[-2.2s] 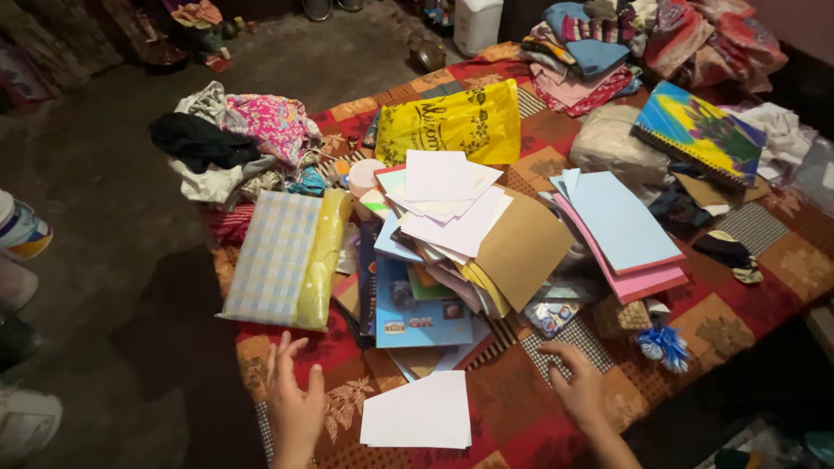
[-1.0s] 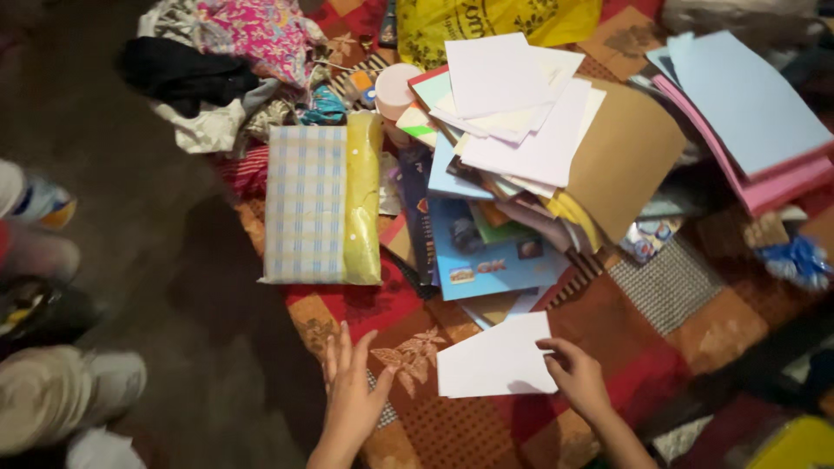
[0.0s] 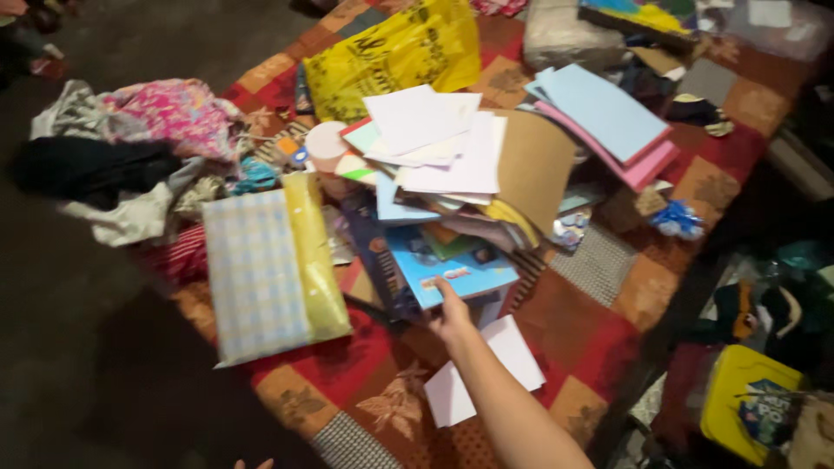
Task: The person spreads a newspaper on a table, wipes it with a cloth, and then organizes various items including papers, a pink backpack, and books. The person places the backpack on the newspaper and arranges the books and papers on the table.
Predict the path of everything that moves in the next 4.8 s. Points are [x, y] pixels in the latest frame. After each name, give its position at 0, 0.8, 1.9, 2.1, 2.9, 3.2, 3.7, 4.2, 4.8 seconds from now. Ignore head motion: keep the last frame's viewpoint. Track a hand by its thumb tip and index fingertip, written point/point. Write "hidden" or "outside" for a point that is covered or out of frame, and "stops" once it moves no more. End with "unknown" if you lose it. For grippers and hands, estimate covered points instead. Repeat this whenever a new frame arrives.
blue GK book: [446, 255] [567, 453] outside outside [612, 318] [594, 246] [595, 196] [587, 252] [596, 265]
black and cream striped sock: [700, 115] [700, 115] [700, 115] [700, 115] [700, 115] [700, 115] [724, 127] [745, 150] [676, 280]
left hand: [322, 419]/[308, 387] [495, 377]/[496, 342] outside/[356, 443] outside/[345, 449] [509, 341]/[485, 302] [514, 281]/[498, 247] [530, 213]/[530, 184] [526, 258]/[525, 223] [533, 308]/[523, 264]
right hand: [442, 280]/[435, 284] [559, 393]/[542, 385] outside outside [653, 378]/[646, 345] [704, 196]/[708, 189] [693, 172]/[724, 139] [734, 209]/[733, 202] [691, 286]/[684, 276]

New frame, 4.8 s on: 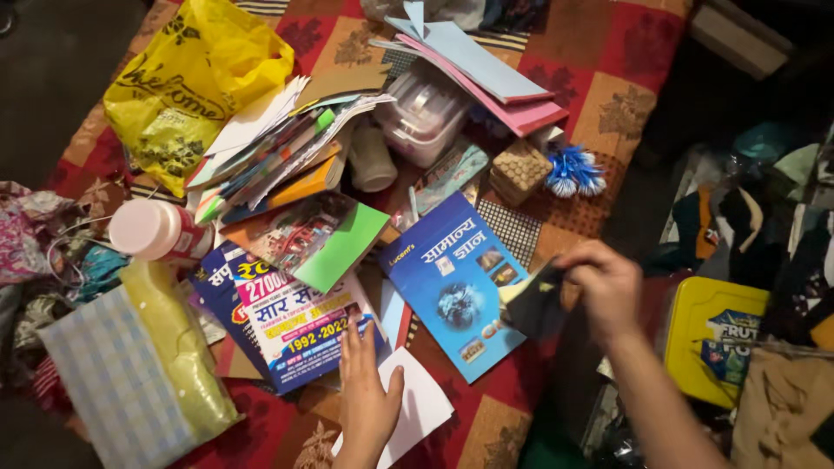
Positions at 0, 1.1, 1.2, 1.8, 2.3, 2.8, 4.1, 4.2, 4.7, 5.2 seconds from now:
blue GK book: [463, 284] [450, 256] [455, 265] [460, 286] [477, 276] [451, 278] [425, 386] [398, 425] outside hidden
black and cream striped sock: [534, 300] [474, 247] [466, 295] [663, 309] [441, 317] [472, 231] [489, 290] stops
left hand: [399, 365]/[368, 320] [422, 310]/[398, 288] [430, 316]/[409, 301] [469, 370]/[484, 341] [404, 309]/[389, 296] [388, 284]/[376, 273] [361, 447]/[354, 427] [312, 458]/[307, 438] outside outside/[324, 445]
right hand: [576, 278]/[565, 267] [474, 277]/[482, 237] [478, 327]/[474, 284] [665, 323]/[653, 337] [437, 327]/[429, 308] [466, 247]/[466, 204] [433, 389]/[437, 393] [401, 410]/[405, 406] outside/[259, 466] unknown

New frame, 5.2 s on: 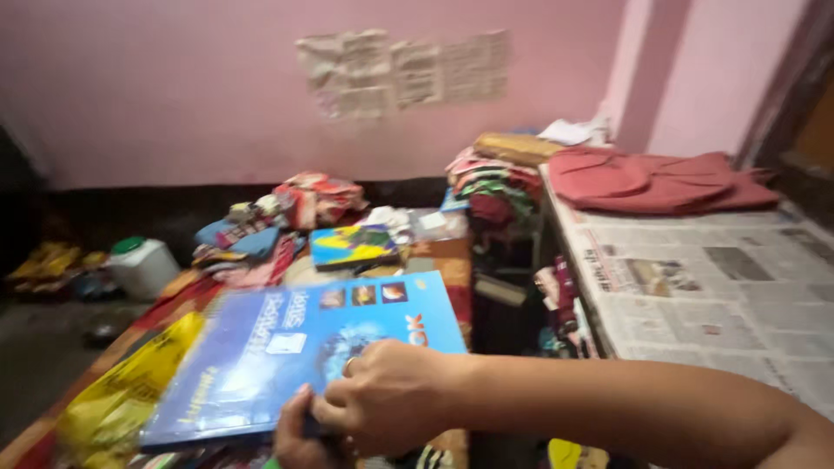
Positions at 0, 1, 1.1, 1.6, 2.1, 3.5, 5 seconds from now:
blue GK book: [306, 352] [666, 264] [663, 261] [674, 250] [694, 245] [662, 261] [675, 265]
left hand: [299, 382]/[319, 361] [619, 251]/[620, 256] [625, 261]/[613, 255] [648, 268]/[601, 231] [650, 285]/[620, 239] [611, 254]/[576, 228] [592, 253]/[579, 234]
right hand: [357, 432]/[336, 398] [815, 248]/[753, 253] [810, 248]/[766, 246] [757, 260]/[760, 257] [782, 263]/[795, 259] [780, 279]/[781, 279] [760, 278]/[766, 273]

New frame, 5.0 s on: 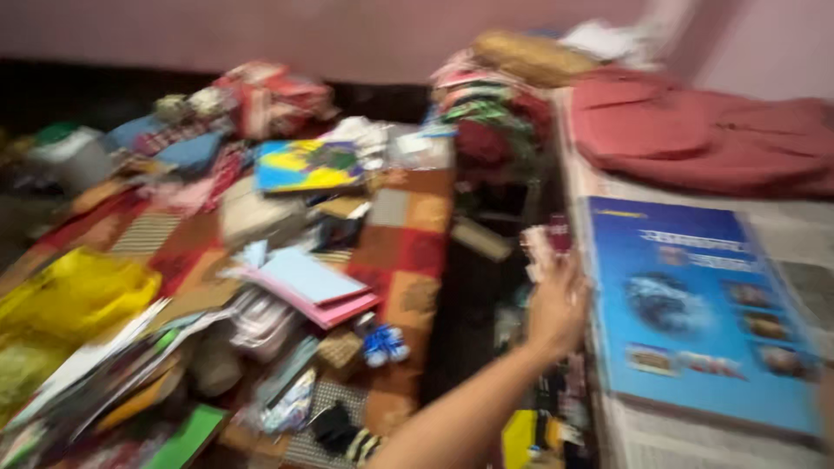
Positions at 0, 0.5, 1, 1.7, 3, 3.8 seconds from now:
white notebook with orange and green rays: hidden outside outside [2, 429] [261, 427] [288, 420]
left hand: [587, 282]/[576, 249] [220, 402]/[209, 367] outside [26, 427]/[32, 428] [128, 414]/[142, 392] [240, 465]/[248, 421]

